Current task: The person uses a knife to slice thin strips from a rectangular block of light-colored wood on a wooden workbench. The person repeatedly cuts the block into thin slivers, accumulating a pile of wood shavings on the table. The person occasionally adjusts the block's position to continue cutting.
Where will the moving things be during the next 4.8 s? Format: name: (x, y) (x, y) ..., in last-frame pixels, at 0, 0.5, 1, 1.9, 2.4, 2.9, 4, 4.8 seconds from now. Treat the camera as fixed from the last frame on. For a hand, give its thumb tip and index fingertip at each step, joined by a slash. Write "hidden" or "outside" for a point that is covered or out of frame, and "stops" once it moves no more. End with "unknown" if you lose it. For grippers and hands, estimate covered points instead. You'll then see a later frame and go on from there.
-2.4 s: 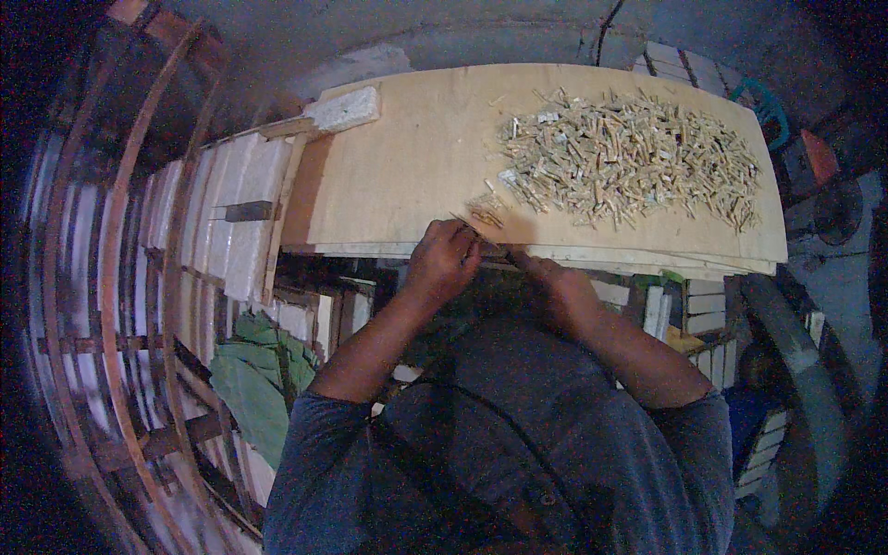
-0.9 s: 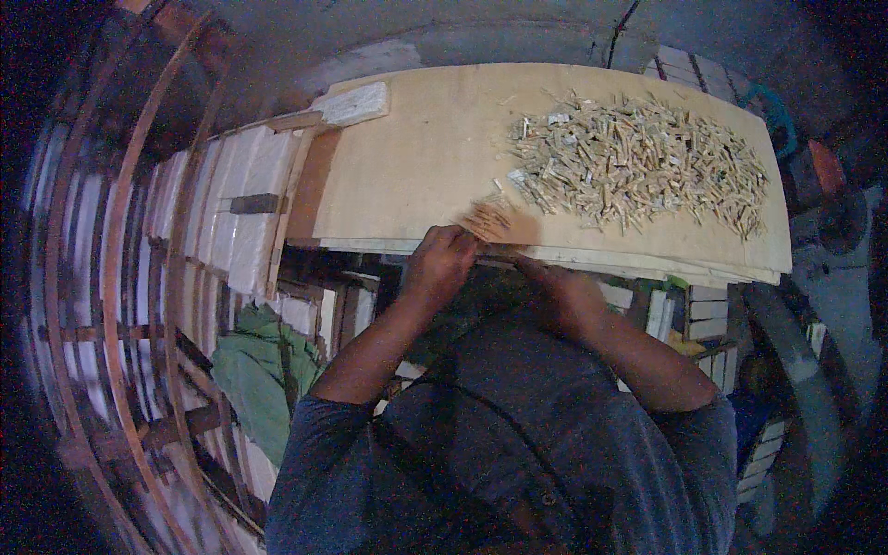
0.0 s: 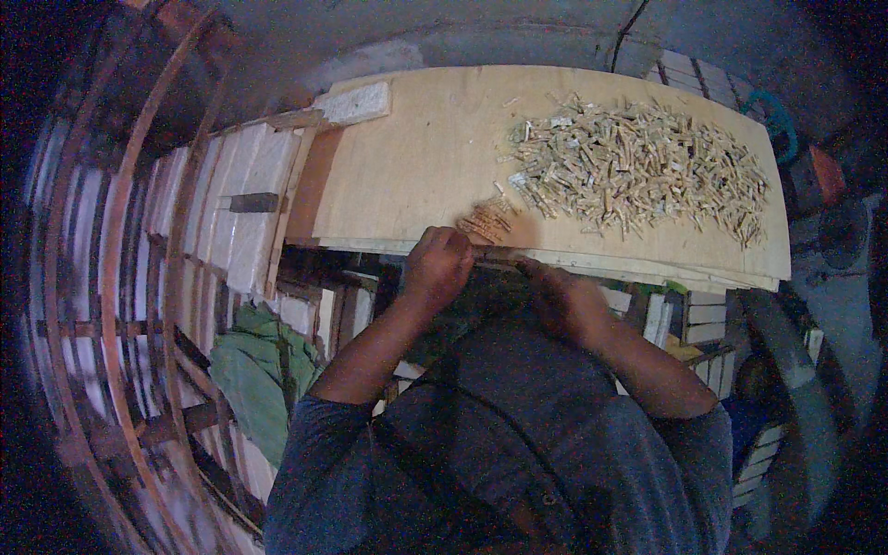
knife with yellow and black handle: (499, 255) (551, 204) (682, 222) (723, 327) (737, 347) (745, 359) (742, 391) (632, 438)
large pile of thin pale strips: (638, 165) (638, 165) (648, 160) (660, 156) (676, 155) (686, 160) (673, 147) (682, 147)
small bunch of thin pale slices: (486, 222) (535, 174) hidden hidden hidden hidden hidden hidden
left hand: (467, 253)/(463, 242) (498, 235)/(476, 195) (590, 214)/(607, 149) (610, 238)/(640, 221) (653, 188)/(683, 172) (694, 211)/(727, 196) (714, 210)/(736, 193) (646, 261)/(678, 252)
right hand: (540, 297)/(524, 261) (573, 247)/(570, 212) (673, 271)/(690, 243) (701, 359)/(720, 346) (717, 377)/(732, 365) (727, 387)/(741, 375) (724, 414)/(735, 405) (616, 445)/(616, 443)

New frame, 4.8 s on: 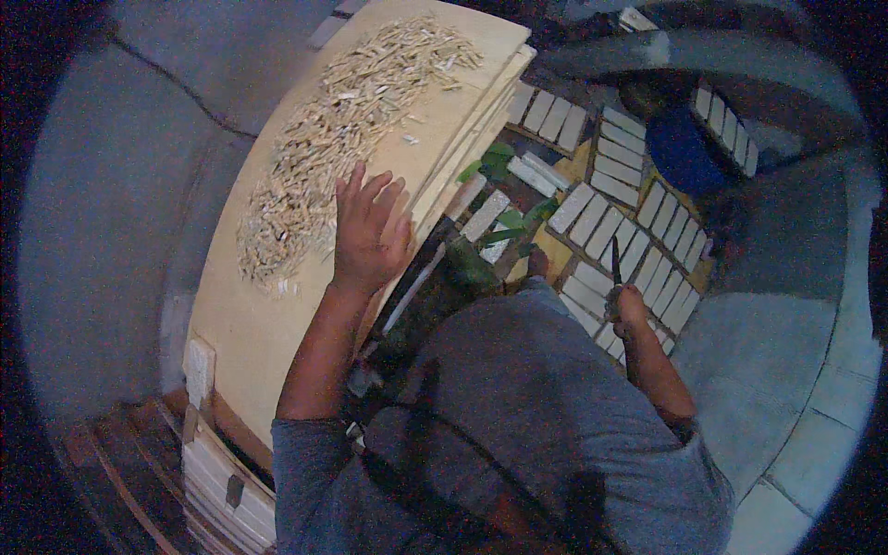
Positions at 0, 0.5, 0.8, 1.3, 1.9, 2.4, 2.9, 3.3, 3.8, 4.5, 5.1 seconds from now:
knife with yellow and black handle: (616, 268) (626, 253) (581, 200) (571, 192) (559, 181) (569, 72) (390, 74) (384, 92) (391, 97) (337, 117) (324, 132)
long white speckled block: (531, 176) (531, 176) (531, 176) (530, 175) (546, 188) (552, 81) (363, 117) (323, 172) (328, 156) (347, 159) (358, 147)
clear plastic wrapper: (531, 176) (531, 176) (531, 176) (530, 175) (546, 188) (552, 81) (363, 117) (323, 172) (328, 156) (347, 159) (358, 147)
left hand: (403, 218)/(404, 184) (421, 235)/(393, 173) unknown
right hand: (613, 287)/(613, 286) (611, 274)/(614, 261) (584, 234)/(584, 220) (551, 183)/(554, 166) (549, 208)/(553, 194) (567, 125)/(565, 103) (415, 130)/(396, 102) (418, 114)/(397, 103) (420, 116)/(404, 97) (359, 128)/(342, 117) (345, 138)/(325, 133)

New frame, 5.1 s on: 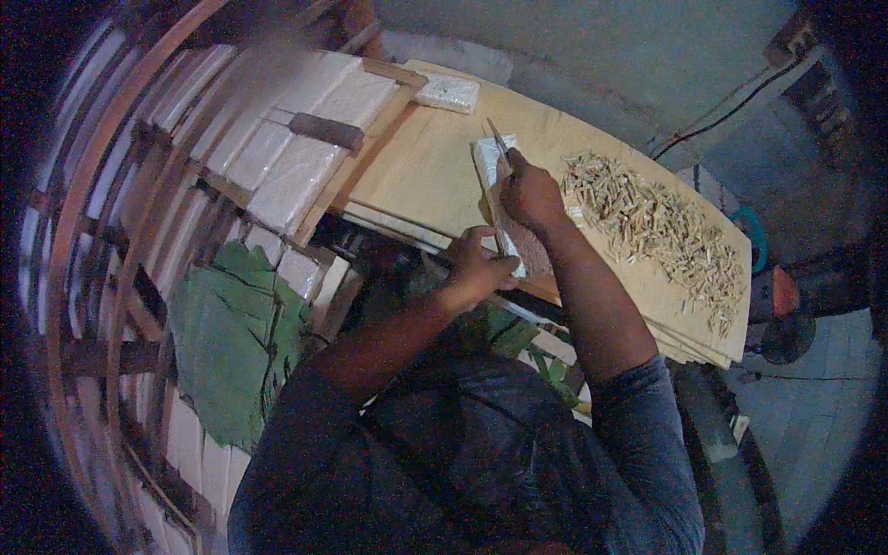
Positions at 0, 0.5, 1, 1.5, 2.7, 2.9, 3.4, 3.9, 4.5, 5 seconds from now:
knife with yellow and black handle: (504, 148) (523, 222) (598, 310) (572, 244) (561, 205) (566, 220) stops
long white speckled block: (505, 205) (499, 191) (497, 189) (476, 198) (467, 206) (477, 211) (481, 218) (489, 227) (433, 231) (391, 202)
clear plastic wrapper: (505, 205) (499, 191) (497, 189) (476, 198) (467, 206) (487, 208) (493, 216) (501, 229) (506, 254) (492, 299)
left hand: (517, 262)/(499, 237) (506, 238)/(487, 223) (485, 227)/(492, 178) (472, 228)/(472, 177) (467, 234)/(444, 183) (471, 243)/(451, 192) (465, 252)/(452, 198) (488, 286)/(462, 221) (390, 212)/(449, 215) (320, 175)/(394, 162)
right hand: (512, 183)/(514, 152) (537, 275)/(538, 234) (605, 360)/(609, 322) (568, 284)/(580, 252) (562, 243)/(567, 219) (538, 209)/(549, 195) (543, 211)/(555, 202) (551, 244)/(556, 236) (555, 219)/(560, 219) (518, 308)/(509, 293)

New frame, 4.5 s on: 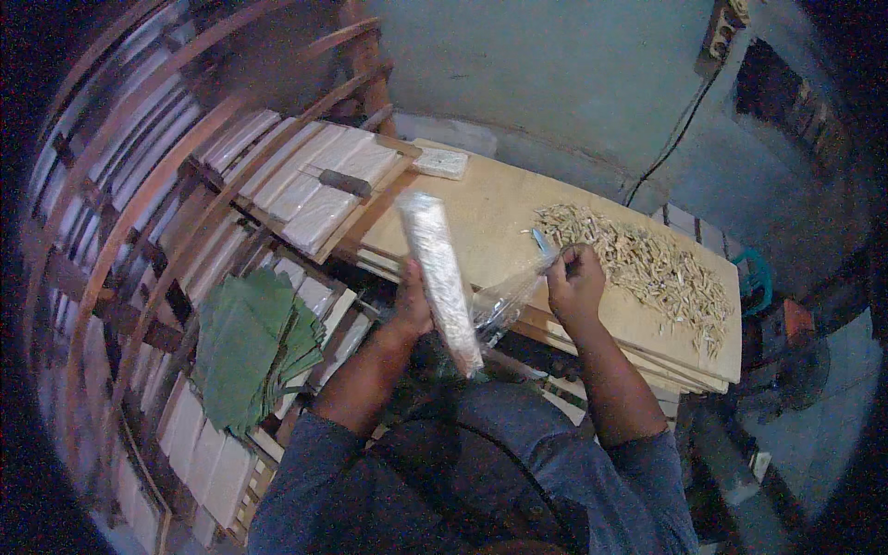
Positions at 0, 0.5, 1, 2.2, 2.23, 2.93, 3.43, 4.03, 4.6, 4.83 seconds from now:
knife with yellow and black handle: (547, 253) (547, 253) (547, 253) (547, 253) (547, 253) (547, 253) (547, 253) (547, 253) (540, 271) (563, 259)
long white speckled block: (441, 282) (406, 252) (397, 249) (504, 245) (506, 248) (622, 412) (626, 432) (475, 266) (460, 247) (460, 244)
clear plastic wrapper: (505, 301) (494, 354) hidden (469, 324) (469, 327) (465, 375) hidden hidden hidden hidden
left hand: (404, 262)/(454, 269) (348, 224)/(409, 219) (329, 227)/(383, 205) (495, 326)/(464, 288) (494, 336)/(468, 304) (419, 380)/(412, 380) (432, 371)/(428, 359) (473, 246)/(481, 245) (474, 247)/(466, 226) (462, 265)/(461, 219)
right hand: (546, 268)/(551, 267) (519, 359)/(510, 347) (497, 330)/(493, 322) (513, 324)/(510, 297) (517, 322)/(514, 296) (672, 424)/(660, 403) (664, 456)/(659, 441) (531, 309)/(543, 290) (554, 305)/(561, 299) (567, 291)/(575, 291)

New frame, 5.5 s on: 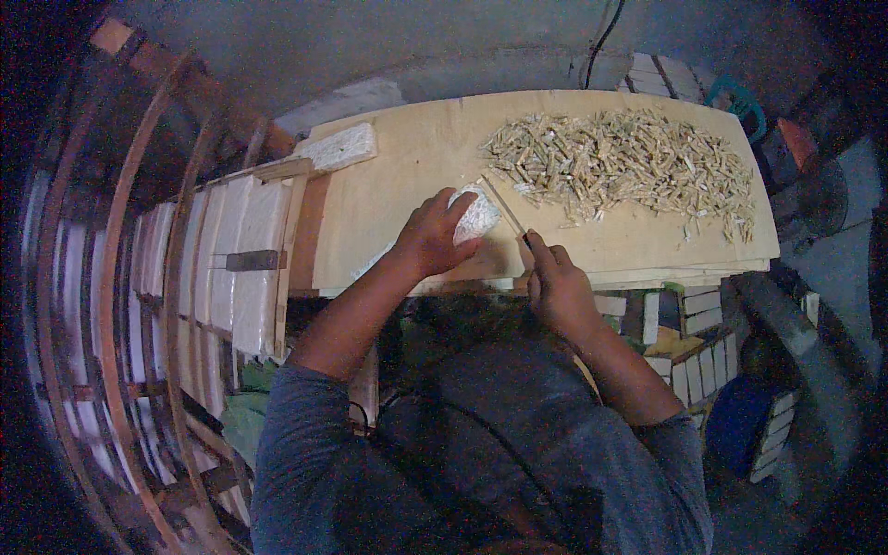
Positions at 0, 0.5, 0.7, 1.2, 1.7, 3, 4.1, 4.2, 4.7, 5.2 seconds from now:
knife with yellow and black handle: (515, 225) (506, 232) (506, 234) (508, 237) (502, 234) (502, 237) (508, 239) (499, 236) (493, 234) (490, 233)
long white speckled block: (430, 239) (424, 247) (425, 248) (426, 244) (422, 245) (423, 246) (419, 249) stops
left hand: (475, 246)/(469, 198) (472, 250)/(483, 210) (475, 248)/(483, 211) (472, 247)/(477, 209) (471, 249)/(474, 214) (471, 246)/(472, 214) (474, 248)/(472, 220) stops
right hand: (528, 279)/(532, 233) (531, 289)/(522, 243) (530, 296)/(522, 249) (531, 293)/(521, 250) (525, 296)/(514, 246) (527, 296)/(518, 249) (541, 305)/(530, 256) (529, 298)/(515, 249) (522, 294)/(507, 247) (518, 292)/(502, 244)

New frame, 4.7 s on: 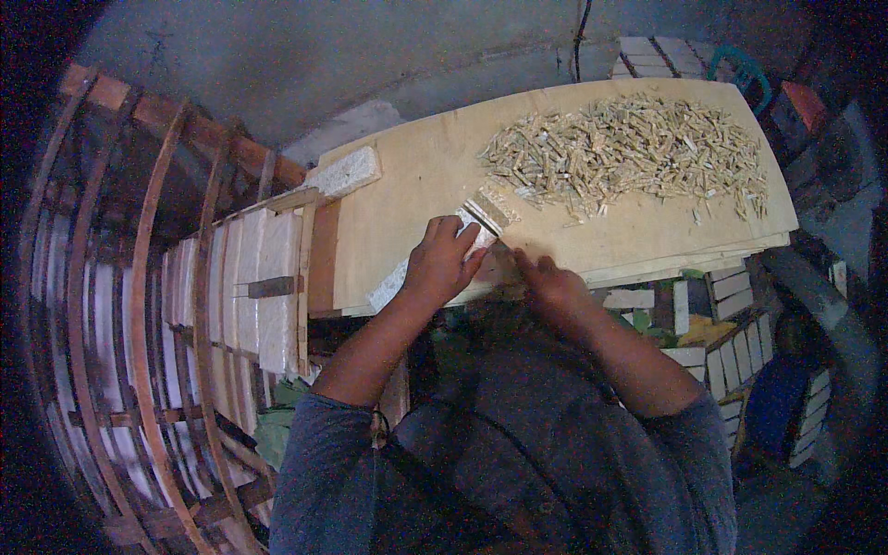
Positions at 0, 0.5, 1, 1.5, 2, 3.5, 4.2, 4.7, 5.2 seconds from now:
knife with yellow and black handle: (501, 240) (496, 239) (514, 250) (487, 229) (501, 248) (508, 257) (498, 252) (487, 246) (496, 255)
right hand: (535, 296)/(516, 251) (530, 295)/(509, 248) (549, 309)/(535, 264) (514, 277)/(495, 235) (534, 303)/(514, 256) (544, 314)/(526, 266) (528, 304)/(510, 260) (517, 295)/(495, 249) (530, 312)/(513, 262)

